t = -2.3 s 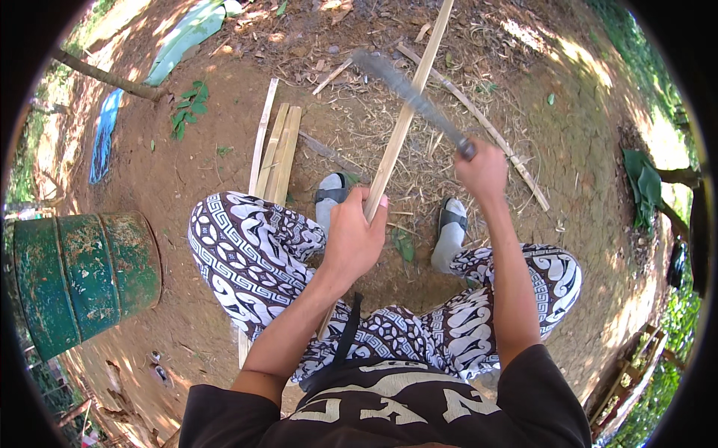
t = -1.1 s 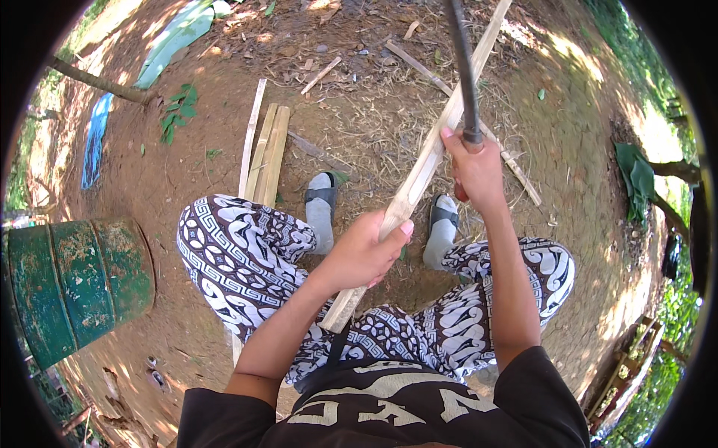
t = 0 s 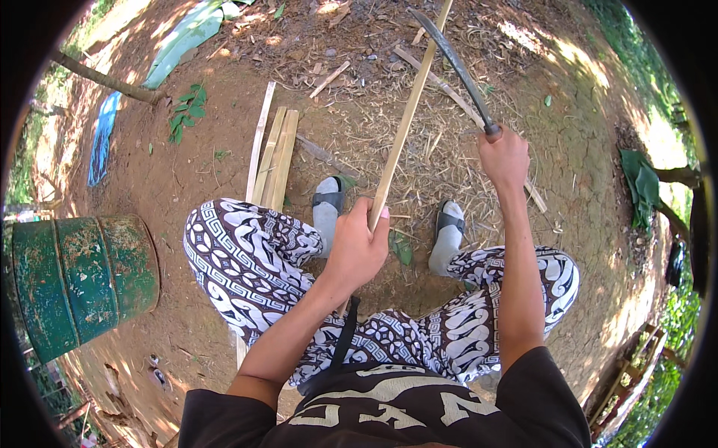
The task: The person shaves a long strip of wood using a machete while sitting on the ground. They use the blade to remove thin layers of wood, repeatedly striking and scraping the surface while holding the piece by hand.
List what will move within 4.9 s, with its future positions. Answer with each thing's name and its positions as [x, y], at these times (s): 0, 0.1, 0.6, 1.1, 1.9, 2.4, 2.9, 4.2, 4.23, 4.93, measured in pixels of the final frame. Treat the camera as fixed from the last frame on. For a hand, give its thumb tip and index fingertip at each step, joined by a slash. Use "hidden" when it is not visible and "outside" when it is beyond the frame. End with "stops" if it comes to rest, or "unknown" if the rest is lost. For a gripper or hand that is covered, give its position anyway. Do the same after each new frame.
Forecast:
machete with reddish handle: [463, 76] [431, 91] [354, 180] [354, 166] [344, 206] [492, 89] [333, 188] [341, 157] [340, 163] [377, 149]
long pale bamboo strip: [395, 155] [395, 155] [400, 157] [393, 157] [406, 165] [397, 160] [403, 165] [402, 154] stops
left hand: [388, 209]/[381, 218] [389, 208]/[382, 217] [390, 213]/[383, 218] [392, 203]/[393, 215] [402, 224]/[400, 227] [400, 215]/[397, 222] [404, 220]/[398, 228] [402, 217]/[399, 223] [402, 218]/[398, 225] [401, 213]/[393, 218]
right hand: [481, 137]/[485, 140] [464, 151]/[468, 154] [428, 187]/[431, 181] [426, 189]/[432, 186] [423, 208]/[428, 199] [481, 139]/[484, 147] [420, 206]/[422, 201] [420, 185]/[426, 184] [419, 187]/[425, 186] [439, 171]/[440, 164]

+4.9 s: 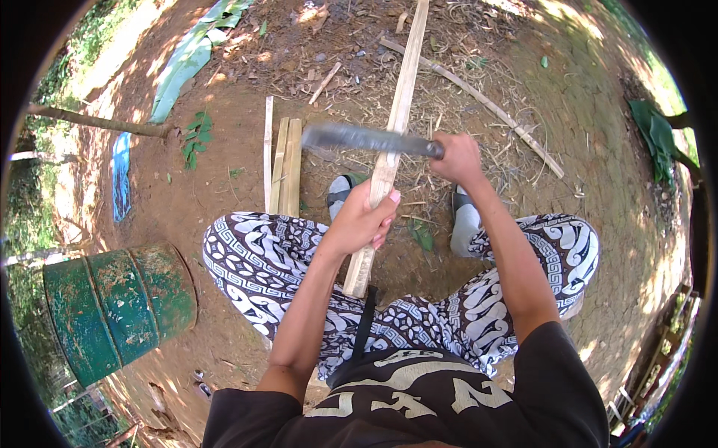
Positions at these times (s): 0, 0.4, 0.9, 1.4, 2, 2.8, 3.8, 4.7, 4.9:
machete with reddish handle: [379, 140] [493, 49] [361, 125] [335, 219] [461, 76] [336, 226] [371, 117] [534, 52] [551, 82]
long pale bamboo strip: [394, 137] [406, 138] [393, 146] [402, 157] [375, 157] [392, 168] [415, 157] [465, 138] [455, 140]
left hand: [401, 197]/[396, 203] [403, 205]/[401, 217] [368, 195]/[388, 216] [387, 258]/[375, 258] [378, 235]/[369, 238] [394, 241]/[406, 222] [403, 235]/[419, 217] [438, 252]/[411, 260] [435, 243]/[412, 258]
right hand: [443, 152]/[443, 144] [472, 102]/[478, 114] [412, 175]/[423, 177] [415, 204]/[418, 190] [444, 142]/[452, 155] [428, 212]/[428, 199] [444, 145]/[437, 95] [492, 86]/[494, 99] [508, 89]/[508, 102]

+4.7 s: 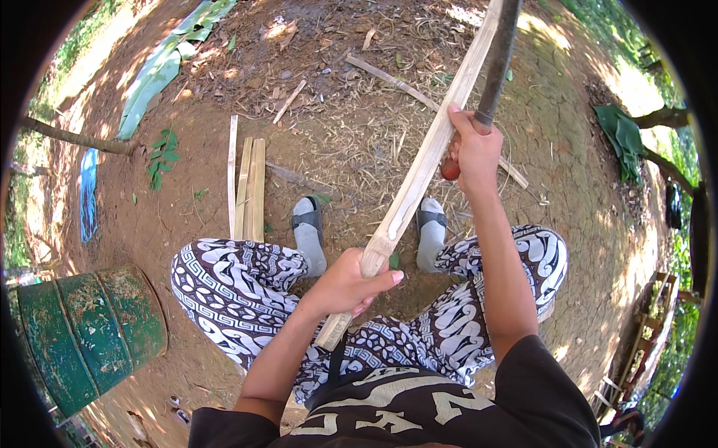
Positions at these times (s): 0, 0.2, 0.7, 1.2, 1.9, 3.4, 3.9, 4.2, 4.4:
machete with reddish handle: [497, 69] [513, 98] [425, 82] [376, 77] [517, 72] [377, 97] [332, 127] [413, 75] [420, 83]
long pale bamboo strip: [426, 160] [416, 163] [388, 172] [364, 169] [374, 152] [315, 257] [322, 260] [352, 229] [356, 216]
left hand: [403, 276]/[377, 285] [399, 267]/[377, 283] [395, 241]/[391, 259] [326, 135]/[322, 93] [232, 223]/[221, 205] [315, 207]/[329, 234] [321, 191]/[338, 211] [323, 219]/[350, 242] [334, 227]/[348, 249]
right hand: [454, 106]/[455, 119] [469, 108]/[468, 121] [387, 146]/[402, 140] [356, 170]/[365, 161] [490, 106]/[491, 115] [414, 146]/[422, 145] [331, 183]/[356, 203] [376, 129]/[403, 150] [395, 133]/[409, 162]

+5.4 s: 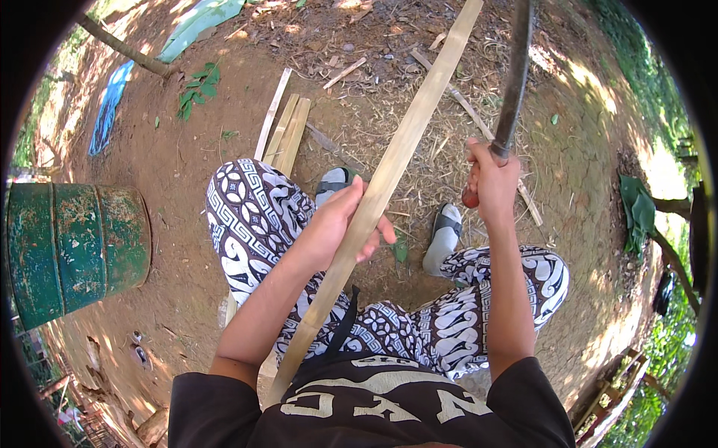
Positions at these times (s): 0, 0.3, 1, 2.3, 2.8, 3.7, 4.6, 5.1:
machete with reddish handle: [514, 95] [371, 125] [324, 200] [313, 206] [376, 124] [320, 219] [382, 156] [495, 122]
long pale bamboo strip: [376, 196] [366, 199] [360, 210] [361, 205] [366, 206] [362, 204] [380, 204] [361, 236]
left hand: [360, 178]/[388, 199] [360, 185]/[382, 203] [361, 183]/[373, 213] [362, 171]/[366, 194] [366, 182]/[373, 199] [362, 182]/[370, 204] [350, 230]/[351, 256] [310, 296]/[314, 319]
right hand: [470, 142]/[476, 163] [418, 183]/[437, 196] [410, 207]/[417, 200] [399, 223]/[407, 214] [444, 171]/[450, 172] [407, 218]/[417, 207] [455, 179]/[458, 179] [482, 161]/[480, 173]

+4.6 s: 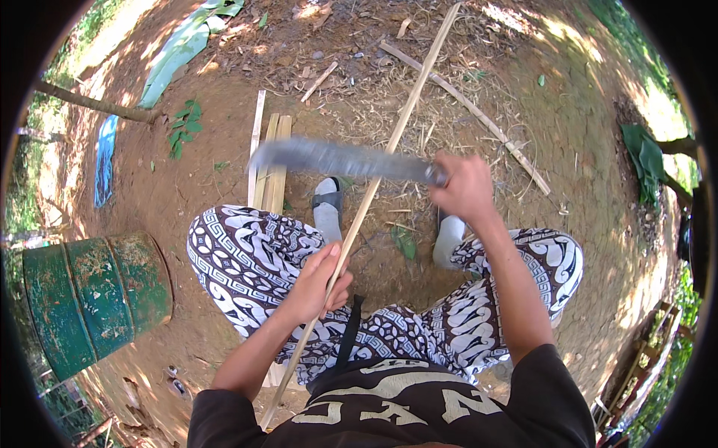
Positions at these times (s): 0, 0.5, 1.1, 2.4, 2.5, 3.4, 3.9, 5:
machete with reddish handle: [359, 161] [474, 98] [333, 132] [408, 97] [450, 92] [408, 116] [364, 117] [345, 133]
long pale bamboo strip: [361, 213] [351, 247] [343, 222] [368, 215] [369, 211] [375, 229] [343, 240] [354, 208]
left hand: [336, 245]/[341, 270] [311, 313]/[318, 335] [327, 236]/[338, 273] [328, 258]/[356, 294] [325, 267]/[349, 302] [358, 210]/[383, 253] [349, 189]/[363, 224] [349, 192]/[358, 213]
right hand: [439, 169]/[443, 168] [468, 142]/[470, 154] [401, 192]/[411, 195] [410, 170]/[414, 176] [423, 151]/[425, 167] [379, 174]/[389, 205] [390, 187]/[420, 203] [415, 172]/[425, 170]

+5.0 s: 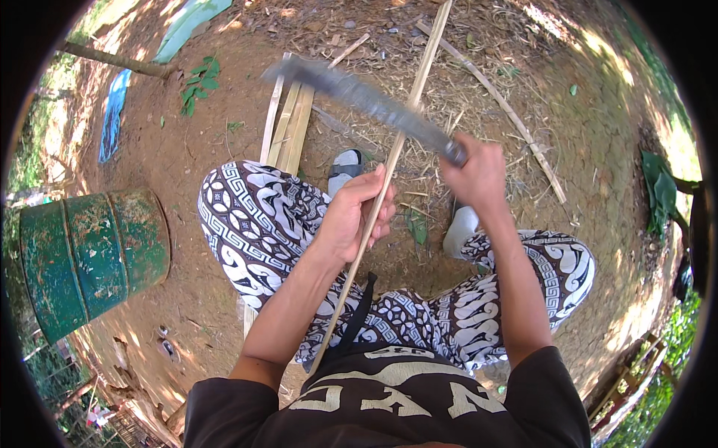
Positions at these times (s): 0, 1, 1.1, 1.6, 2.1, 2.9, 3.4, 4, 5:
machete with reddish handle: [379, 106] [451, 63] [498, 61] [345, 160] [349, 183] [439, 72] [384, 122] [521, 67] [385, 136]
long pale bamboo strip: [384, 185] [382, 183] [385, 191] [380, 191] [384, 195] [369, 194] [386, 197] [370, 212] [380, 215]
left hand: [380, 168]/[387, 191] [383, 173]/[390, 197] [381, 172]/[397, 198] [370, 160]/[396, 185] [380, 164]/[395, 183] [367, 153]/[381, 181] [388, 164]/[397, 197] [375, 178]/[391, 204] [385, 185]/[391, 211]
right hand: [447, 157]/[456, 157] [478, 132]/[482, 131] [496, 118]/[501, 126] [435, 181]/[444, 177] [435, 184]/[444, 172] [465, 135]/[471, 141] [463, 152]/[471, 151] [508, 122]/[509, 132] [459, 159]/[462, 153]

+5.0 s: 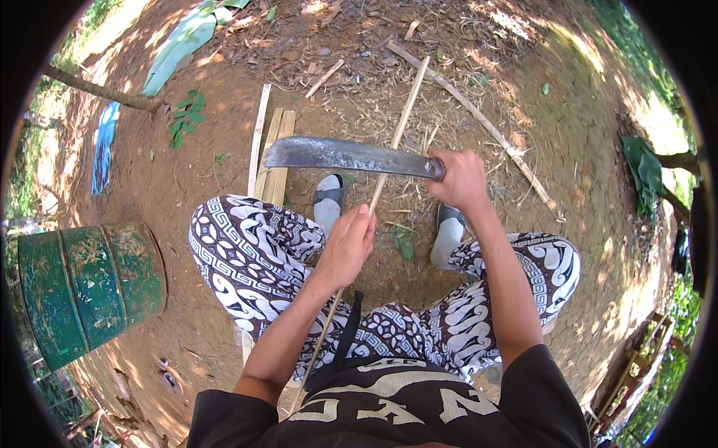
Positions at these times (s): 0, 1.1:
machete with reddish handle: [362, 158] [355, 171]

